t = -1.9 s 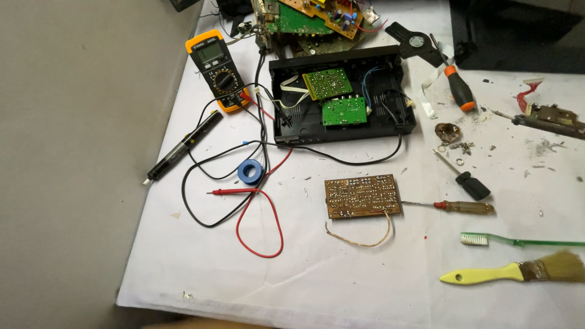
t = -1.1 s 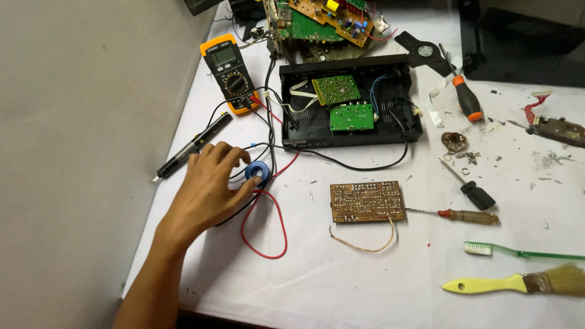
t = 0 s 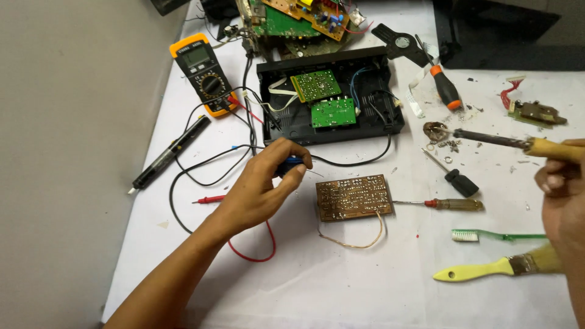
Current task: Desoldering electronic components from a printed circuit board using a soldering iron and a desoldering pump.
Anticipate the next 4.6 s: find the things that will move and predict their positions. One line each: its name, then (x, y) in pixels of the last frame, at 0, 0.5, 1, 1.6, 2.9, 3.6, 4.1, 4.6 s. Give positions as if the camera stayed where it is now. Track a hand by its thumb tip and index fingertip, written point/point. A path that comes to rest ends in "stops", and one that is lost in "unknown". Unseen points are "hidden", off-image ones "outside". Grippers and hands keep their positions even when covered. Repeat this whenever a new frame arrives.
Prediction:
blue solder wire spool: (290, 164) (311, 185) (315, 190) (289, 167) (285, 183) (289, 183) (275, 172) (277, 172)
soldering iron with wooden handle: (537, 147) (480, 152) (480, 136) (449, 146) (364, 160) (356, 162) (364, 155) (366, 150)
left hand: (301, 166)/(308, 167) (336, 197)/(325, 174) (339, 224)/(330, 178) (299, 164)/(301, 158) (299, 182)/(296, 174) (304, 182)/(300, 176) (305, 181)/(301, 172) (294, 177)/(299, 168)
right hand: outside/(568, 148) (527, 163)/(512, 172) (519, 168)/(507, 173) (505, 179)/(493, 178) (433, 188)/(436, 188) (424, 190)/(427, 189) (439, 183)/(441, 184) (441, 180)/(443, 181)

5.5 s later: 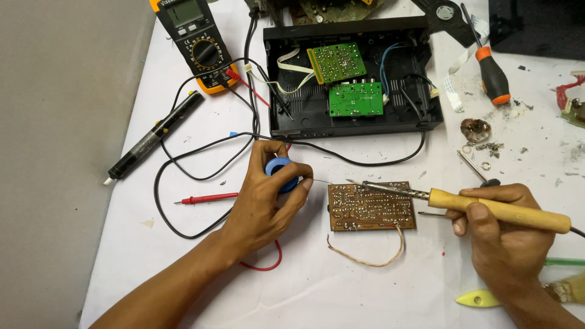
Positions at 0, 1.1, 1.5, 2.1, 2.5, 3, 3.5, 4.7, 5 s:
soldering iron with wooden handle: (443, 199) (431, 203) (431, 203) (431, 202) (430, 202) (430, 202) (429, 202) (557, 165) (583, 158)
right hand: (476, 199)/(476, 198) (458, 203)/(458, 199) stops

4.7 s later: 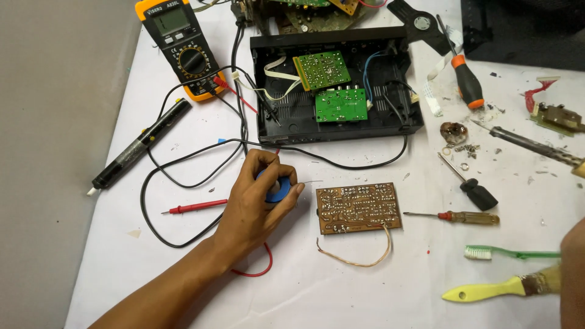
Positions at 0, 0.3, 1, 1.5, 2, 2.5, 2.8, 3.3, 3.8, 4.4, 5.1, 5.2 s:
soldering iron with wooden handle: (531, 164) (554, 156) (543, 155) (563, 158) (422, 207) (410, 208) stops
left hand: (300, 184)/(292, 179) (301, 187)/(293, 181) (293, 185)/(292, 178) (297, 185)/(294, 178) (291, 191)/(289, 185) stops

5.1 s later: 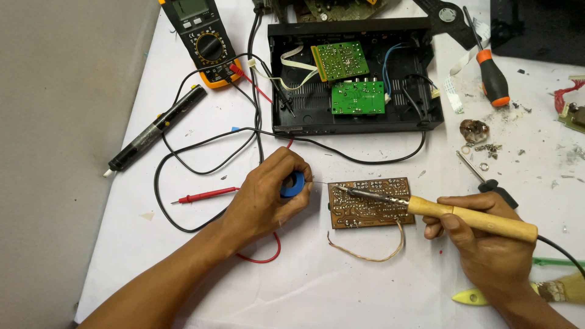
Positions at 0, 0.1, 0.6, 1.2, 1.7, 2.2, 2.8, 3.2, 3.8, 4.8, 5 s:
blue solder wire spool: (292, 184) (292, 184) (290, 182) (291, 182) (300, 185) (302, 185) (302, 186) (302, 186) (303, 185) stops
soldering iron with wooden handle: (422, 207) (423, 207) (422, 207) (434, 206) (442, 199) (437, 202) (433, 203) (433, 203) (433, 203) (441, 201) (456, 198)
left hand: (307, 187)/(306, 179) (306, 187)/(306, 179) (306, 184)/(303, 178) (306, 184)/(303, 177) (316, 186)/(313, 179) (318, 187)/(314, 180) (317, 188)/(315, 180) (317, 187)/(315, 180) (319, 188)/(316, 180) stops
right hand: (447, 212)/(449, 203) (447, 212)/(449, 203) (446, 213)/(449, 203) (463, 211)/(463, 202) (470, 199)/(469, 197) (466, 203)/(464, 197) (460, 204)/(459, 199) (459, 205)/(459, 199) (461, 204)/(460, 198) (471, 201)/(469, 197) (490, 198)/(486, 196)

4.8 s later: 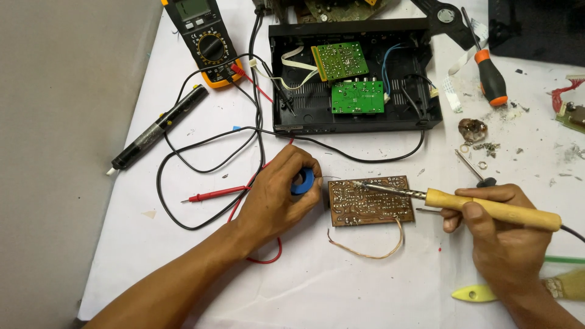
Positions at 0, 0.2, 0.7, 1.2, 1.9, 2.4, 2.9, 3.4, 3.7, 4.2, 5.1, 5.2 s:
blue solder wire spool: (303, 181) (307, 183) (310, 183) (312, 183) (321, 184) stops
soldering iron with wooden handle: (440, 199) (455, 196) (450, 198) stops
left hand: (318, 181)/(316, 175) (323, 183)/(319, 178) (326, 184)/(322, 178) (329, 183)/(325, 177) (337, 184)/(334, 176) stops
right hand: (469, 199)/(468, 195) (488, 195)/(484, 194) (480, 196)/(478, 193) stops

